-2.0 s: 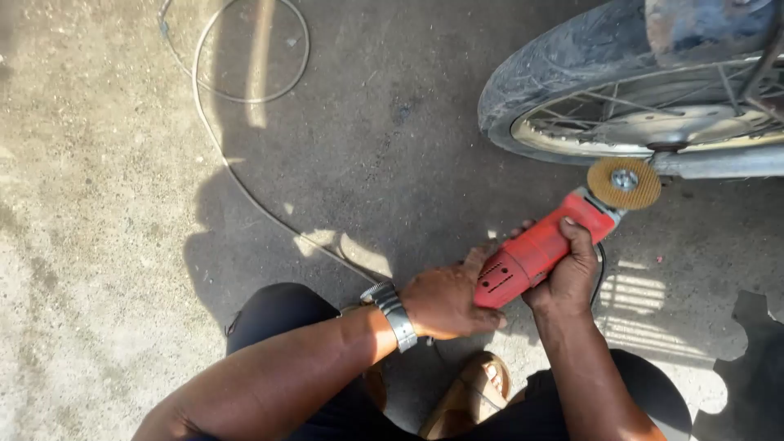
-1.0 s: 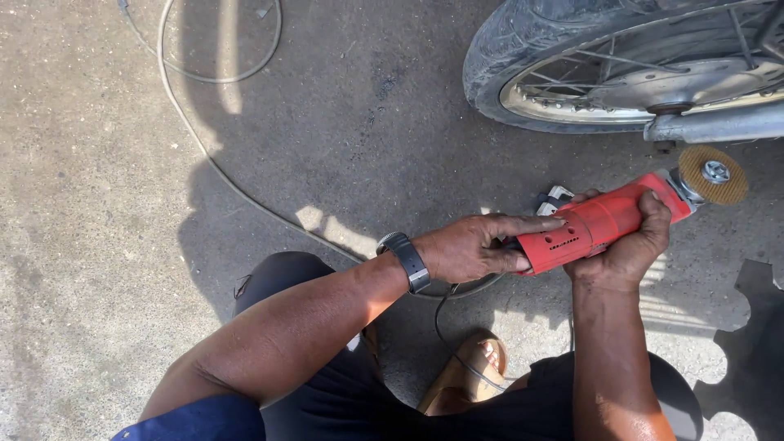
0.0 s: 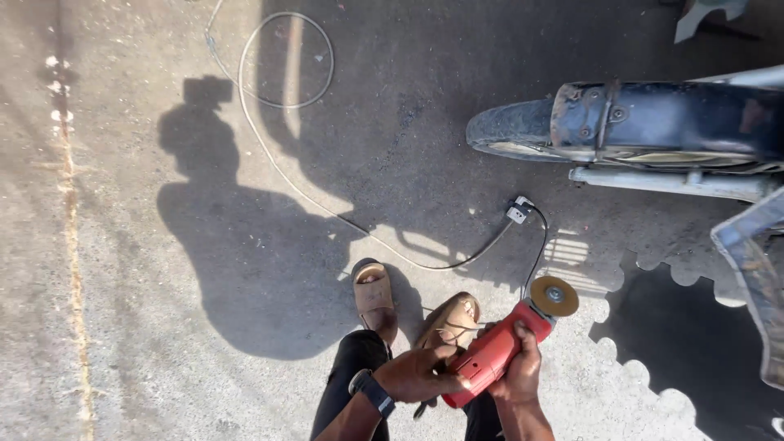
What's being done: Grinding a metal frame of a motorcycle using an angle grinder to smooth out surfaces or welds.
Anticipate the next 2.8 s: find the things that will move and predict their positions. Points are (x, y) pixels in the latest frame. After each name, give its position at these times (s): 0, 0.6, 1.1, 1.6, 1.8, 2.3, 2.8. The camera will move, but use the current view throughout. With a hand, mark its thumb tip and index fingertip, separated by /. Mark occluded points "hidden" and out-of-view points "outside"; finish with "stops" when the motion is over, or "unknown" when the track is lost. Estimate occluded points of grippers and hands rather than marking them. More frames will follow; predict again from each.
red angle grinder: (506, 342) outside outside outside outside outside outside
left hand: (468, 383)/(464, 364) outside outside outside outside outside outside
right hand: (517, 325)/(502, 324) outside outside outside outside outside outside

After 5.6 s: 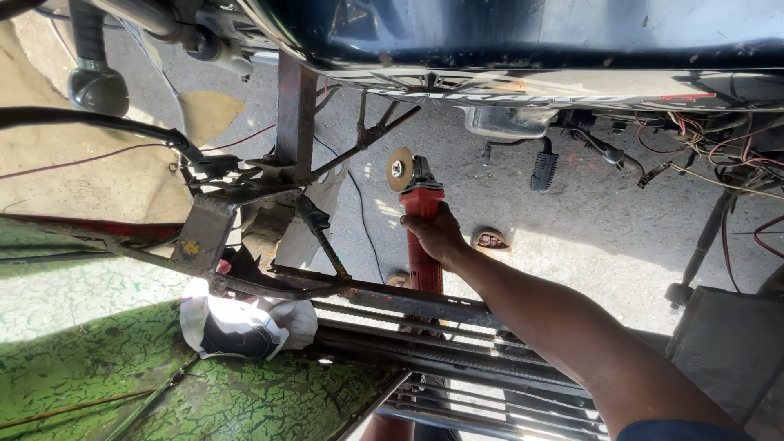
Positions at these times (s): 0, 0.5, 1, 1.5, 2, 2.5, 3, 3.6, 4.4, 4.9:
red angle grinder: (424, 230) (423, 229) (431, 213) (430, 205) (425, 201) (426, 201) (426, 200) (425, 195) (425, 190) (424, 188)
right hand: (396, 221)/(418, 212) (393, 223)/(416, 212) (405, 206)/(429, 191) (404, 199)/(427, 186) (401, 198)/(423, 186) (401, 197)/(424, 186) (402, 196)/(424, 185) (401, 191)/(424, 179) (402, 188)/(422, 179) (399, 183)/(425, 173)

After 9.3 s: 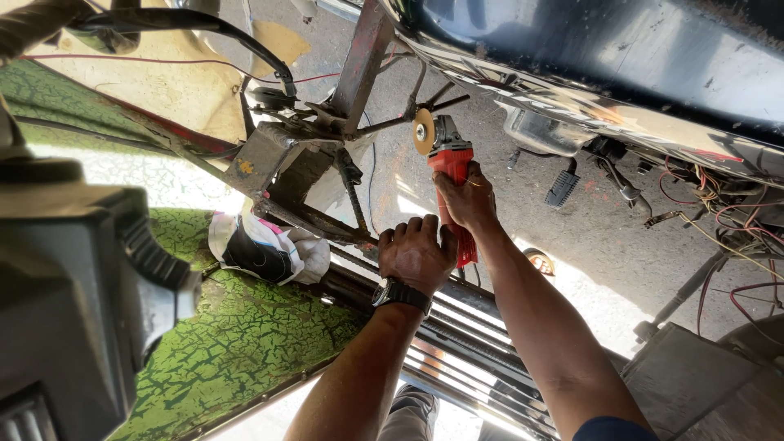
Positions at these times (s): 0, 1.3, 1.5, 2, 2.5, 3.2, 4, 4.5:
red angle grinder: (453, 187) (454, 180) (455, 175) (455, 172) (455, 171) (454, 183) stops

